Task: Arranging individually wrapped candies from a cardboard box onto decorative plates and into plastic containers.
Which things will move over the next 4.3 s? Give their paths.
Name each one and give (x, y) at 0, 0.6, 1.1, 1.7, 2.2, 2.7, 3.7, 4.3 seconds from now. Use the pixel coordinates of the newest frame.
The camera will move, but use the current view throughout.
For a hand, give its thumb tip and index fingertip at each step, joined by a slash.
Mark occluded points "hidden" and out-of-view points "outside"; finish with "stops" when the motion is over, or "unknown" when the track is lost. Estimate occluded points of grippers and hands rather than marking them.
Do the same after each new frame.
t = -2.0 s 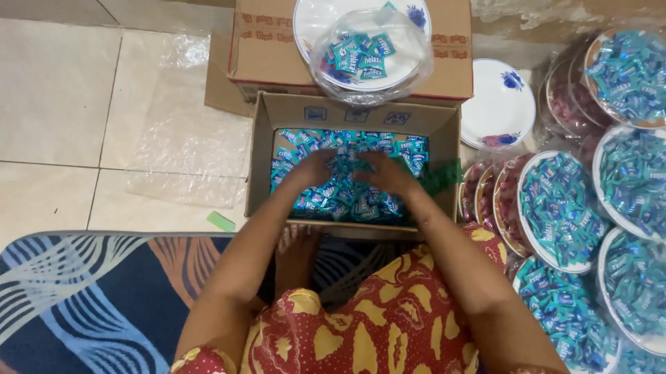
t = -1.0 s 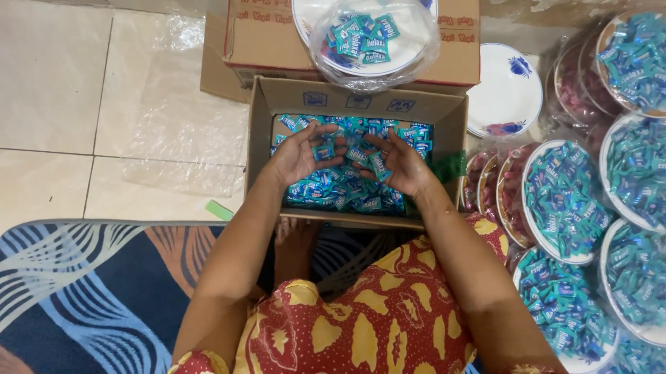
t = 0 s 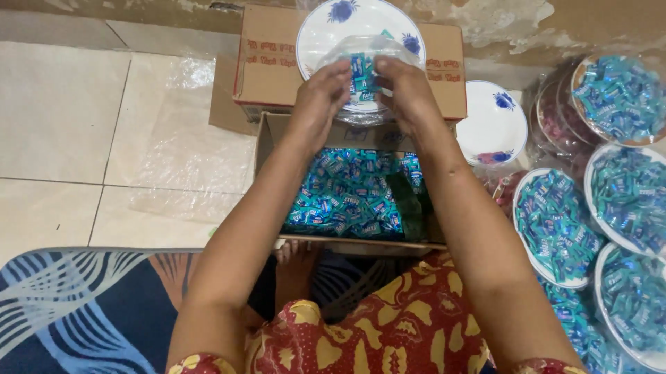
handful of teal wrapped candies: hidden hidden hidden (328, 184) (327, 177) (331, 182) (348, 147) (345, 76)
handful of teal wrapped candies: hidden hidden hidden (375, 189) (377, 187) (380, 185) (399, 168) (374, 73)
left hand: (345, 77)/(350, 62) (311, 146)/(320, 142) (341, 198)/(332, 183) (326, 166)/(323, 156) (321, 159)/(330, 152) (328, 173)/(334, 152) (346, 152)/(354, 132) (321, 149)/(333, 138)
right hand: (381, 63)/(370, 58) (390, 112)/(365, 116) (352, 209)/(351, 196) (384, 161)/(364, 170) (380, 173)/(368, 165) (390, 160)/(368, 164) (415, 143)/(386, 141) (416, 120)/(400, 114)

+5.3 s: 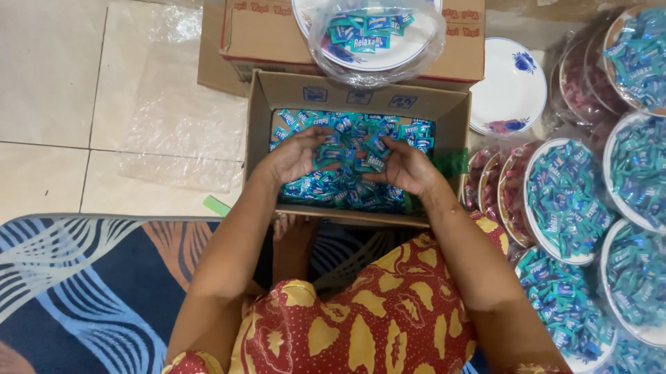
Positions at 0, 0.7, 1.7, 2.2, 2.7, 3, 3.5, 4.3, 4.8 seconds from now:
handful of teal wrapped candies: (330, 154) (328, 151) (324, 144) (318, 148) (361, 16) (348, 29) stops
handful of teal wrapped candies: (373, 157) (374, 154) (376, 153) (384, 152) (387, 17) (372, 25) stops
left hand: (326, 139)/(333, 132) (325, 139)/(333, 123) (315, 129)/(329, 117) (315, 133)/(325, 123) (351, 22)/outside (312, 126)/(328, 116) (326, 152)/(334, 146) (321, 126)/(336, 128) (328, 147)/(329, 136)
right hand: (385, 136)/(372, 137) (389, 137)/(376, 131) (391, 138)/(376, 130) (388, 153)/(379, 142) (400, 14)/outside (390, 127)/(377, 120) (373, 161)/(371, 149) (398, 135)/(374, 130) (403, 131)/(377, 125)

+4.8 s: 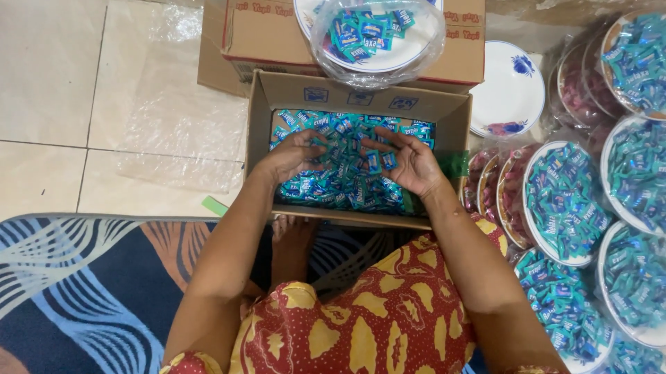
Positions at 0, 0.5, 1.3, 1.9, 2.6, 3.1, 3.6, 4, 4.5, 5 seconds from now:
handful of teal wrapped candies: (326, 152) (325, 145) (332, 137) (354, 32) (354, 32) hidden hidden hidden hidden hidden
handful of teal wrapped candies: (379, 161) (378, 161) (388, 154) (381, 28) (381, 28) hidden hidden hidden hidden hidden
left hand: (328, 150)/(329, 139) (324, 146)/(328, 134) (337, 143)/(344, 130) (322, 143)/(337, 132) (321, 131)/(335, 140) (319, 128)/(336, 134) (331, 152)/(334, 140) (322, 131)/(323, 133) (325, 148)/(328, 134) (323, 138)/(323, 128)
right hand: (402, 134)/(377, 128) (403, 134)/(377, 128) (399, 130)/(374, 126) (381, 148)/(373, 135) (382, 152)/(377, 146) (392, 147)/(371, 143) (383, 163)/(374, 155) (388, 147)/(373, 150) (386, 164)/(378, 151) (397, 144)/(377, 141)

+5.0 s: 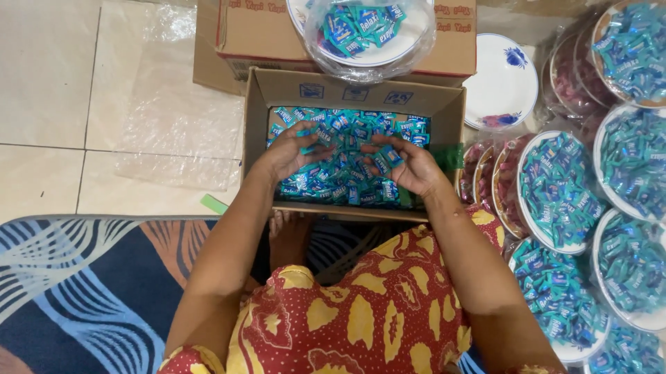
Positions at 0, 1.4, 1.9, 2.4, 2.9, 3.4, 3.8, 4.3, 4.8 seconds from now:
handful of teal wrapped candies: (314, 139) (346, 32) (346, 32) hidden hidden hidden hidden hidden hidden
handful of teal wrapped candies: (385, 159) (372, 28) (372, 28) hidden hidden hidden hidden hidden hidden
handful of teal wrapped candies: hidden hidden (328, 154) (315, 150) (314, 150) (317, 153) (335, 81) (346, 15) (342, 6)
handful of teal wrapped candies: hidden hidden (369, 162) (375, 158) (366, 185) (376, 161) (398, 83) (375, 15) (373, 11)
left hand: (319, 136)/(319, 126) (319, 100)/(337, 94) (334, 152)/(335, 149) (315, 124)/(333, 132) (311, 124)/(332, 132) (321, 132)/(333, 132) (345, 70)/(355, 57) (321, 110)/(329, 107) (308, 140)/(317, 129)
right hand: (392, 140)/(372, 137) (398, 86)/(386, 79) (367, 170)/(362, 163) (390, 133)/(367, 135) (358, 198)/(364, 192) (377, 163)/(368, 153) (408, 65)/(390, 62) (329, 37)/(321, 40) (382, 79)/(368, 82)

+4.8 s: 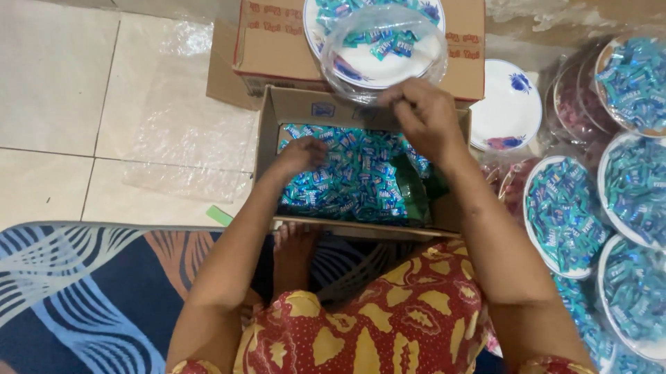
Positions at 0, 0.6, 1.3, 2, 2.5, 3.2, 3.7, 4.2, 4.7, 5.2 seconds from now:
handful of teal wrapped candies: hidden (336, 170) (332, 170) (333, 169) (340, 157) (360, 51) stops
handful of teal wrapped candies: hidden (376, 174) (380, 172) (378, 171) (391, 160) (382, 57) stops
handful of teal wrapped candies: hidden hidden hidden hidden hidden hidden (327, 173) (323, 169) (318, 169) (331, 153)
handful of teal wrapped candies: hidden hidden hidden hidden hidden hidden (376, 184) (376, 173) (379, 174) (392, 160)
left hand: (318, 157)/(327, 147) (334, 167)/(339, 163) (330, 148)/(343, 150) (327, 144)/(344, 148) (339, 153)/(349, 143) (321, 172)/(327, 166) (331, 152)/(328, 153) (324, 145)/(327, 150) (327, 152)/(328, 152) (333, 145)/(336, 142)
right hand: (397, 104)/(383, 106) (377, 176)/(371, 163) (383, 178)/(374, 157) (386, 156)/(384, 162) (409, 151)/(399, 150) (383, 167)/(373, 163) (378, 185)/(376, 177) (386, 174)/(378, 165) (387, 163)/(387, 162) (404, 150)/(407, 151)

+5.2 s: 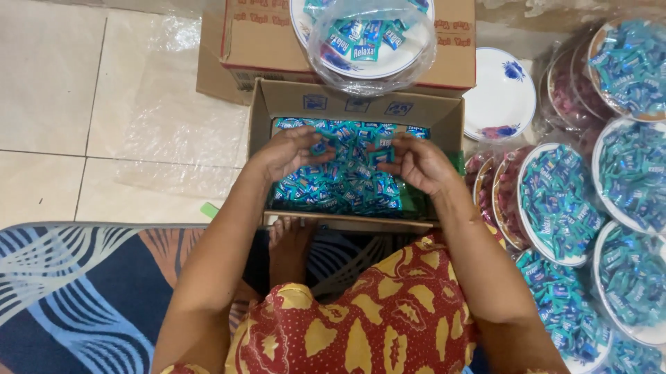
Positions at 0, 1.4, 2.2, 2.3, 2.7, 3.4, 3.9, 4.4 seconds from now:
handful of teal wrapped candies: (321, 145) (350, 41) stops
handful of teal wrapped candies: (382, 151) (377, 38) stops
handful of teal wrapped candies: hidden (324, 162) (325, 160) (325, 161) (323, 160) (323, 162) (318, 162) (338, 111)
handful of teal wrapped candies: hidden (372, 171) (368, 164) (368, 165) (369, 167) (374, 166) (374, 166) (405, 107)
left hand: (321, 136)/(324, 133) (326, 146)/(320, 141) (320, 140)/(332, 149) (320, 141)/(331, 148) (319, 141)/(329, 147) (320, 143)/(329, 146) (322, 146)/(325, 144) (344, 104)/(347, 92)
right hand: (393, 140)/(395, 141) (375, 160)/(364, 155) (381, 157)/(368, 146) (381, 157)/(368, 146) (376, 170)/(367, 153) (374, 166)/(371, 150) (373, 166)/(369, 150) (403, 108)/(402, 86)

